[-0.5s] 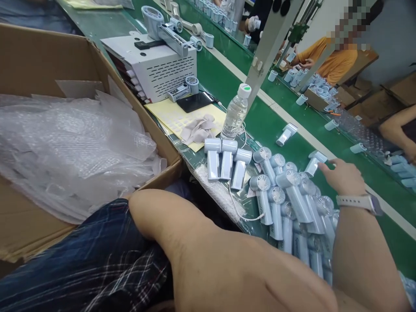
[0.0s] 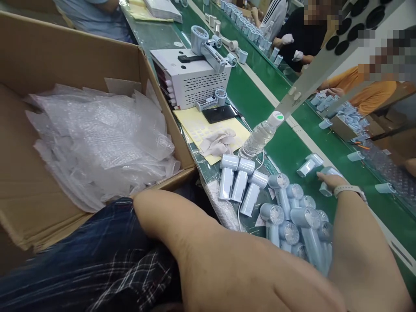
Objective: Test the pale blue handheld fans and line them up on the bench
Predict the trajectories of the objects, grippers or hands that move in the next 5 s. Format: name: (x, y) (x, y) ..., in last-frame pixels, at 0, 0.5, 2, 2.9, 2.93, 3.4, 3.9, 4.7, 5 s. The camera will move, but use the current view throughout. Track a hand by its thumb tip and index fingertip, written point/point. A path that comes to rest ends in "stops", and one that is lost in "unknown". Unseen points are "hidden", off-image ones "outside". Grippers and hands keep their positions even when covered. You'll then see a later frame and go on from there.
pale blue handheld fan: (310, 165) (312, 170) (247, 228) (239, 215) (238, 215) (229, 204) (236, 227) (251, 230) (253, 244)
pale blue handheld fan: (340, 200) (341, 177) (268, 224) (261, 209) (261, 210) (254, 204) (263, 219) (298, 295) (291, 297)

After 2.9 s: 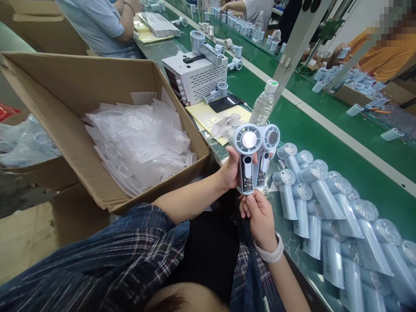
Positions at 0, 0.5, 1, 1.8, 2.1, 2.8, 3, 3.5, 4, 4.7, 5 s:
pale blue handheld fan: (247, 154) (239, 150) (246, 163) (258, 168) (260, 173) (259, 174) (259, 175) (257, 174) (254, 172) (261, 185) (262, 186)
pale blue handheld fan: (266, 153) (260, 151) (269, 160) (296, 196) (292, 198) (285, 194) (285, 194) (282, 195) (281, 195) (284, 202) (288, 204)
left hand: (229, 146)/(254, 164) (224, 132)/(248, 159) (224, 159)/(251, 173) (259, 178)/(263, 176) (265, 196)/(263, 177) (263, 194)/(260, 180) (262, 194)/(260, 181) (260, 193)/(256, 183) (260, 189)/(256, 177) (255, 188)/(254, 178) (263, 208)/(265, 184)
right hand: (250, 192)/(245, 205) (252, 195)/(247, 205) (260, 195)/(253, 208) (293, 208)/(285, 194) (284, 212)/(281, 198) (277, 207)/(275, 194) (276, 207)/(274, 195) (278, 206)/(273, 197) (276, 203)/(271, 197) (292, 206)/(276, 196) (297, 206)/(281, 196)

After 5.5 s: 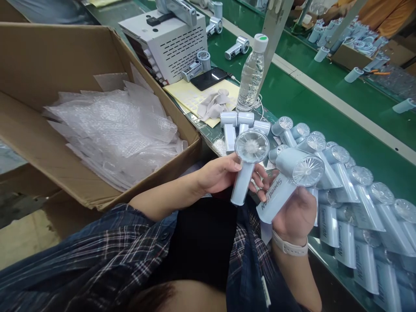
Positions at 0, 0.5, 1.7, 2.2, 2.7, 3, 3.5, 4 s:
pale blue handheld fan: (247, 163) (260, 167) (209, 166) (282, 178) (279, 123) (274, 115) (264, 118) (261, 116)
pale blue handheld fan: (287, 180) (288, 180) hidden (271, 203) (282, 144) (273, 136) (274, 126) (274, 115)
left hand: (246, 172)/(259, 167) (256, 176)/(256, 162) (225, 128)/(229, 99) (290, 200)/(300, 150) (265, 146)/(268, 131) (260, 147)/(261, 134) (258, 139)/(259, 125) (260, 141)/(261, 131)
right hand: (301, 182)/(284, 175) (295, 177)/(291, 165) unknown

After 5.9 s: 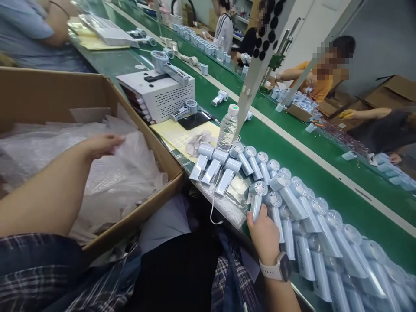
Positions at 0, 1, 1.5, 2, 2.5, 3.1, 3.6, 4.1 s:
pale blue handheld fan: (288, 195) (288, 195) (288, 195) (288, 195) (288, 195) (284, 189) (264, 197) (256, 208)
pale blue handheld fan: (257, 198) (249, 208) (266, 206) (300, 202) (328, 198) stops
bubble wrap bag: (133, 154) (218, 182) (261, 178) (289, 186) (326, 198) stops
bubble wrap bag: hidden hidden hidden (105, 145) (111, 138) (230, 171) (211, 168) (216, 167)
left hand: (131, 132)/(120, 138) (241, 186)/(244, 179) (260, 233)/(276, 226) (127, 146)/(124, 145) (122, 142)/(124, 140) (222, 154)/(231, 142) (217, 207)/(221, 195) (221, 198)/(220, 200)
right hand: (254, 213)/(263, 207) (251, 222)/(253, 208) (271, 229)/(258, 232) unknown

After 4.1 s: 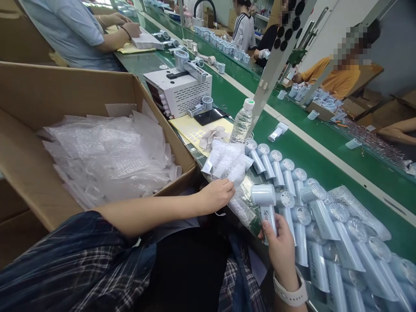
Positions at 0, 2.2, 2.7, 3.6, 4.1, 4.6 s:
pale blue handheld fan: (265, 206) (243, 195) (288, 197) (367, 200) stops
pale blue handheld fan: (320, 213) hidden hidden (318, 205) (316, 204) (261, 210)
bubble wrap bag: (228, 163) (230, 191) (278, 194) (367, 200) stops
bubble wrap bag: hidden hidden (155, 170) (230, 169) (248, 185) (244, 186)
left hand: (231, 193)/(229, 195) (238, 236)/(243, 235) (179, 160)/(176, 156) (240, 177)/(236, 182) (253, 206)/(257, 207) (257, 188)/(265, 183)

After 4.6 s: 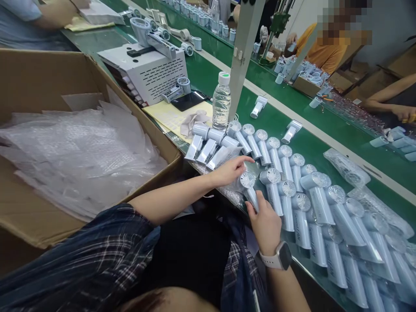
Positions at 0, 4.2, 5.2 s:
pale blue handheld fan: (250, 190) (356, 188) hidden
pale blue handheld fan: (272, 190) (271, 186) (254, 178)
bubble wrap bag: (231, 169) (356, 188) hidden
bubble wrap bag: hidden (238, 170) (227, 157)
left hand: (244, 169)/(251, 163) (238, 145)/(251, 133) (251, 189)/(265, 204)
right hand: (248, 202)/(254, 193) (273, 197)/(277, 195) (255, 206)/(254, 193)

